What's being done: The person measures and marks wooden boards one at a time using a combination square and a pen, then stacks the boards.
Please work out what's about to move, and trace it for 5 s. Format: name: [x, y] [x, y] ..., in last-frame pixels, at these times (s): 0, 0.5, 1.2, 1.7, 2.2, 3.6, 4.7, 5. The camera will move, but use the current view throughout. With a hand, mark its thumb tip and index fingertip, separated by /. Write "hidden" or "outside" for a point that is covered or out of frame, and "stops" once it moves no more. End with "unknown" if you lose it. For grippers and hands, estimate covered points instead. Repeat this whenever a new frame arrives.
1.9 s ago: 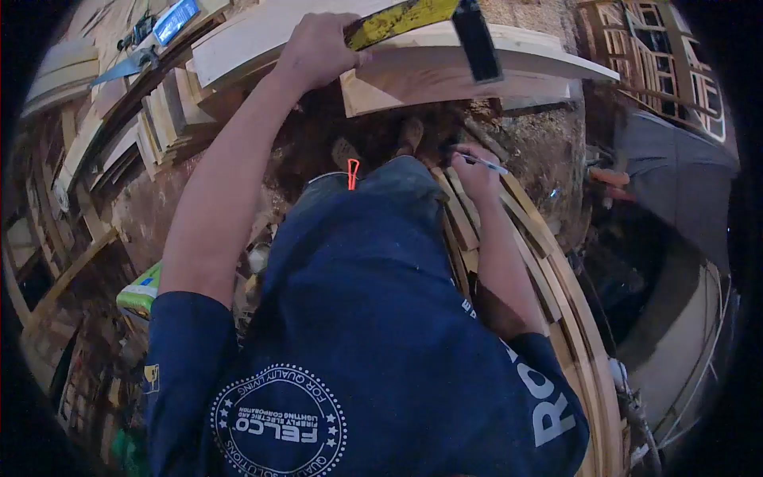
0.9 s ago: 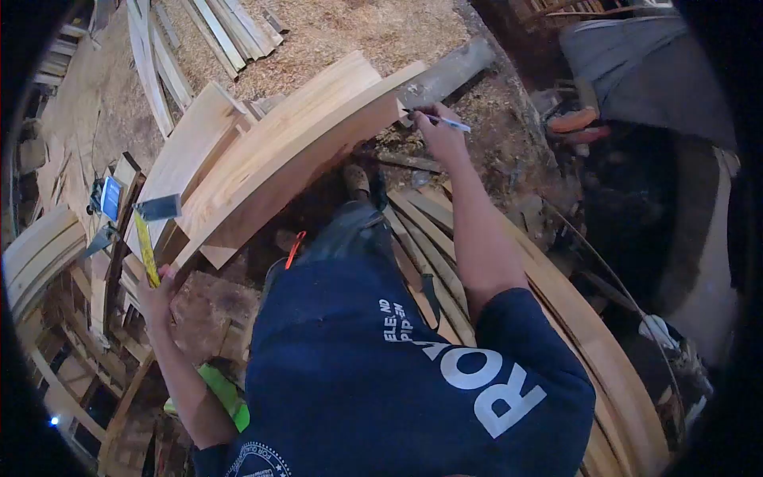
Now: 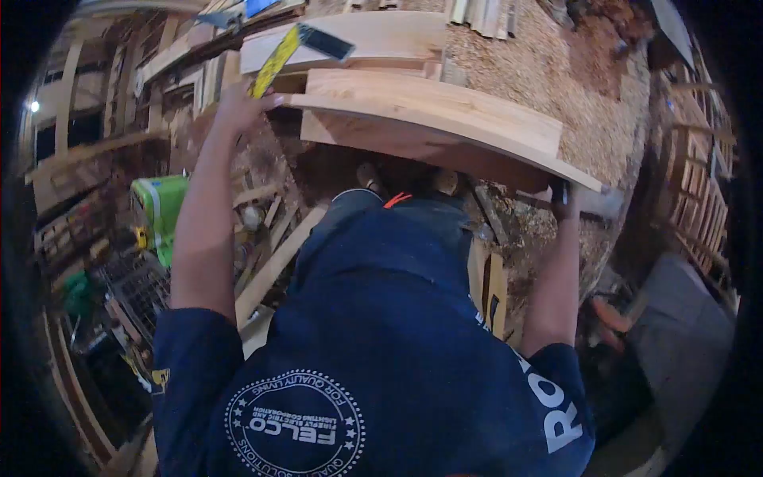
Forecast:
try square with yellow blade and dark handle: [290, 48] [292, 50] [276, 57] [271, 60] [262, 64] [261, 62] [284, 53] [281, 48]
blue and white pen: [565, 194] hidden hidden hidden hidden hidden [567, 201] [565, 231]
wide pale wooden board with tenon ends: [435, 134] [424, 135] [394, 119] [398, 123] [397, 123] [396, 122] [422, 139] [462, 142]
left hand: [280, 99]/[264, 95] [284, 101]/[264, 92] [275, 102]/[262, 94] [267, 102]/[261, 95] [253, 102]/[257, 100] [255, 104]/[255, 100] [275, 104]/[258, 97] [273, 98]/[263, 92]
right hand: [555, 177]/[559, 168] [563, 172]/[567, 164] [551, 163]/[555, 157] [549, 167]/[553, 161] [547, 166]/[551, 161] [542, 165]/[544, 160] [562, 187]/[563, 180] [556, 207]/[559, 202]

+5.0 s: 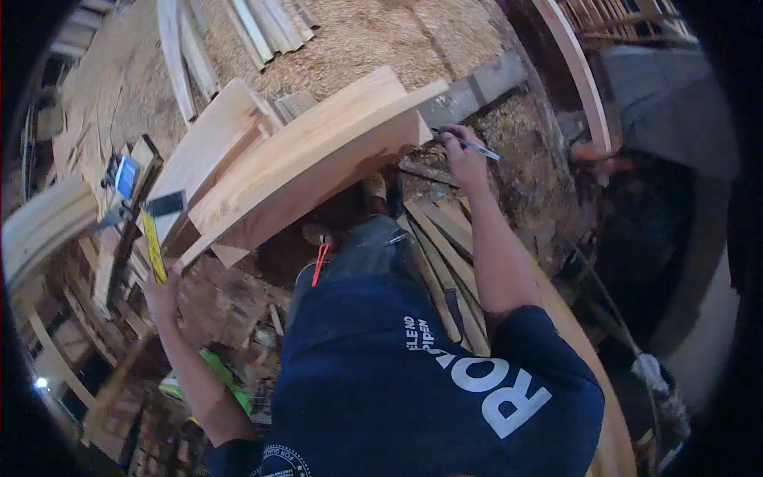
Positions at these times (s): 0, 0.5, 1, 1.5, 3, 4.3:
try square with yellow blade and dark handle: [151, 229] [149, 235] [149, 234] [150, 232] [147, 234] [97, 242]
blue and white pen: [472, 145] [441, 138] [438, 137] [438, 136] [437, 133] [241, 129]
wide pale wooden board with tenon ends: [316, 173] [314, 172] [313, 171] [314, 172] [314, 173] [188, 182]
left hand: [178, 267]/[170, 267] [173, 269]/[168, 267] [174, 269]/[166, 267] [175, 268]/[167, 267] [174, 270]/[168, 268] [118, 244]/[121, 245]
right hand: [445, 136]/[444, 128] [426, 127]/[428, 117] [426, 128]/[428, 119] [427, 127]/[428, 116] [426, 126]/[425, 115] [215, 127]/[240, 126]

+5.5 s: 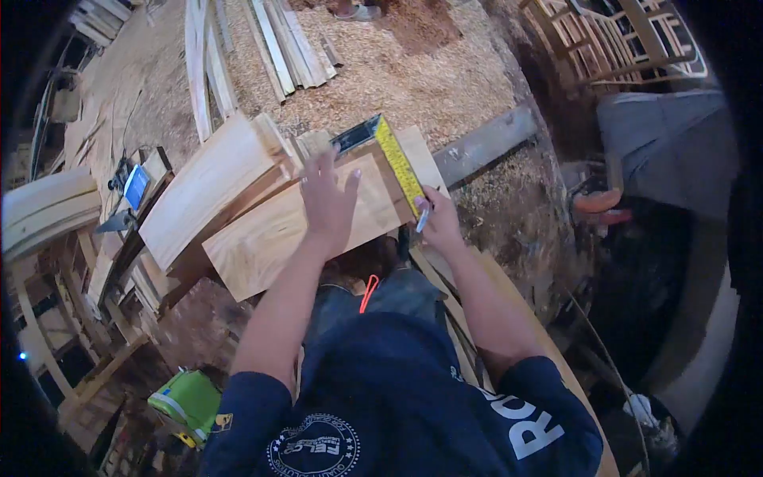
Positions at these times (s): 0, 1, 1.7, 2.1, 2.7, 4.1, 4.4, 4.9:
try square with yellow blade and dark handle: [390, 149] [411, 151] [409, 150] [410, 150] [410, 149] [224, 255] [227, 241] [225, 251]
blue and white pen: [423, 217] [493, 223] [443, 153] [462, 197] [440, 121] [268, 219] [240, 192] [228, 207]
left hand: [359, 172]/[339, 154] [384, 138]/[370, 122] [383, 139]/[367, 124] [384, 139]/[369, 123] [384, 138]/[368, 125] [231, 228]/[258, 217] [245, 244]/[235, 234] [237, 236]/[219, 228]
right hand: [413, 198]/[409, 193] [474, 201]/[470, 194] [423, 141]/[421, 137] [443, 186]/[441, 179] [418, 126]/[417, 125] [243, 232]/[250, 220] [230, 207]/[232, 201] [222, 221]/[223, 211]

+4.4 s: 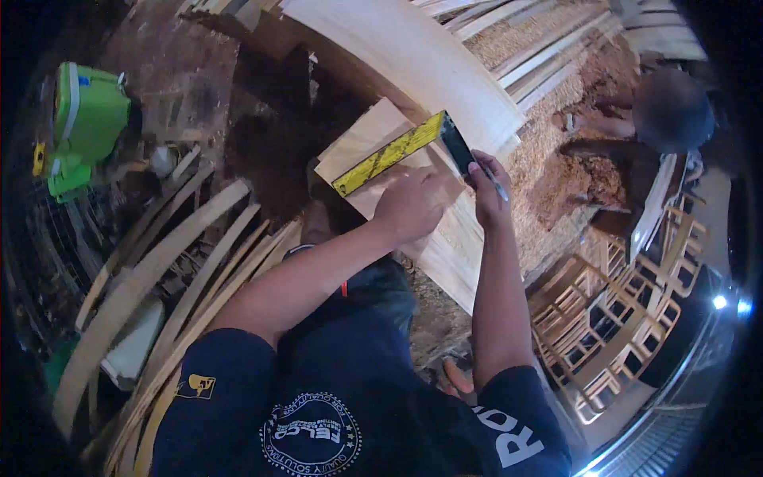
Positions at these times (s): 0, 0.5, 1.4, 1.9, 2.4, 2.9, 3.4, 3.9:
try square with yellow blade and dark handle: [408, 143] [391, 138] [386, 140] [387, 139] [387, 138] [396, 135] [382, 151] [385, 143]
blue and white pen: [494, 181] [465, 154] [464, 156] [462, 156] [466, 125] [351, 145] [383, 115] [416, 87]
left hand: [449, 206]/[446, 177] [433, 170]/[435, 140] [433, 171]/[436, 143] [434, 171]/[435, 144] [429, 170]/[430, 144] [403, 156]/[412, 134] [426, 169]/[429, 144] [430, 167]/[432, 138]
right hand: [472, 165]/[469, 155] [443, 142]/[444, 133] [442, 141]/[444, 131] [441, 142]/[444, 131] [420, 118]/[414, 115] [330, 162]/[335, 156] [373, 133]/[370, 126] [399, 101]/[400, 96]

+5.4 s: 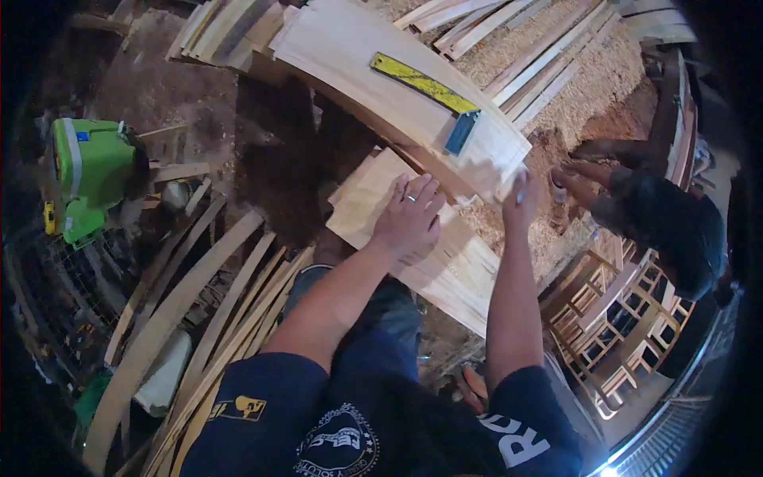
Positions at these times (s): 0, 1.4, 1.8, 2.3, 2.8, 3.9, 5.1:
blue and white pen: [522, 190] hidden [478, 326] [178, 205] [321, 251] [257, 123] [311, 296]
wide rectangular wooden board: [427, 242] [422, 236] [329, 216] [171, 153] [175, 148] [186, 14] [185, 31]
left hand: [437, 220]/[440, 195] [313, 163]/[298, 157] [264, 148]/[257, 144] [179, 138]/[189, 167] [160, 144]/[162, 142] [175, 25]/[178, 22] [199, 60]/[206, 51]
right hand: [519, 176]/[525, 172] [484, 301]/[493, 313] [421, 334]/[451, 310] [174, 184]/[178, 163] [303, 232]/[315, 224] [244, 112]/[259, 124] [306, 282]/[303, 282]

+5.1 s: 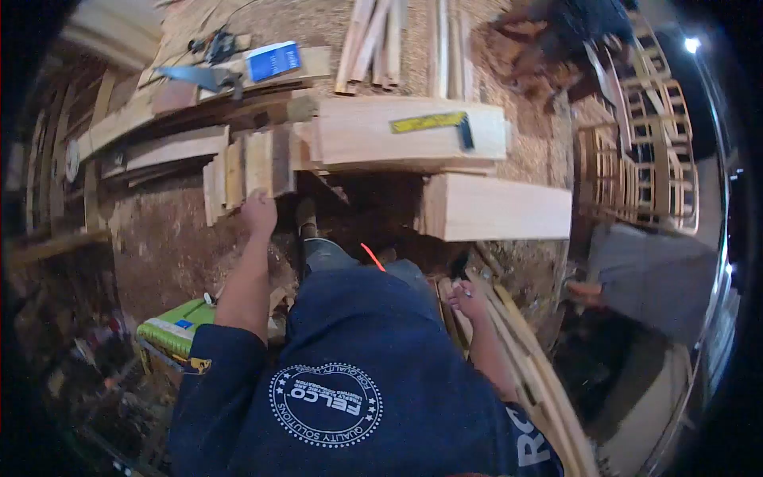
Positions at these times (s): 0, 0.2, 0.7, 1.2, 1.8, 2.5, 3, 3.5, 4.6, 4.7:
try square with yellow blade and dark handle: [440, 122] [440, 122] [440, 122] [440, 122] [450, 108] [538, 148] [582, 211] [563, 205] [521, 194] [520, 192]
blue and white pen: [464, 290] [484, 320] [464, 324] [493, 305] [479, 316] [509, 290] [526, 315] [525, 315] [491, 252] [493, 253]
wide pale wooden board with tenon ends: [411, 129] [411, 129] [411, 129] [411, 129] [411, 129] [515, 148] [551, 205] [545, 212] [536, 206] [537, 207]
left hand: [270, 200]/[267, 191] [346, 232]/[347, 226] [407, 196]/[404, 186] [437, 130]/[439, 94] [433, 117]/[422, 104] [521, 151]/[523, 134] [569, 213]/[574, 202] [551, 212]/[552, 197] [499, 206]/[496, 191] [499, 207]/[493, 193]
right hand: [455, 284]/[452, 287] [473, 319]/[472, 315] [463, 318]/[459, 321] [491, 295]/[487, 298] [478, 307]/[473, 312] [509, 287]/[506, 287] [523, 311]/[520, 310] [524, 308]/[516, 313] [477, 246]/[472, 240] [479, 246]/[474, 242]

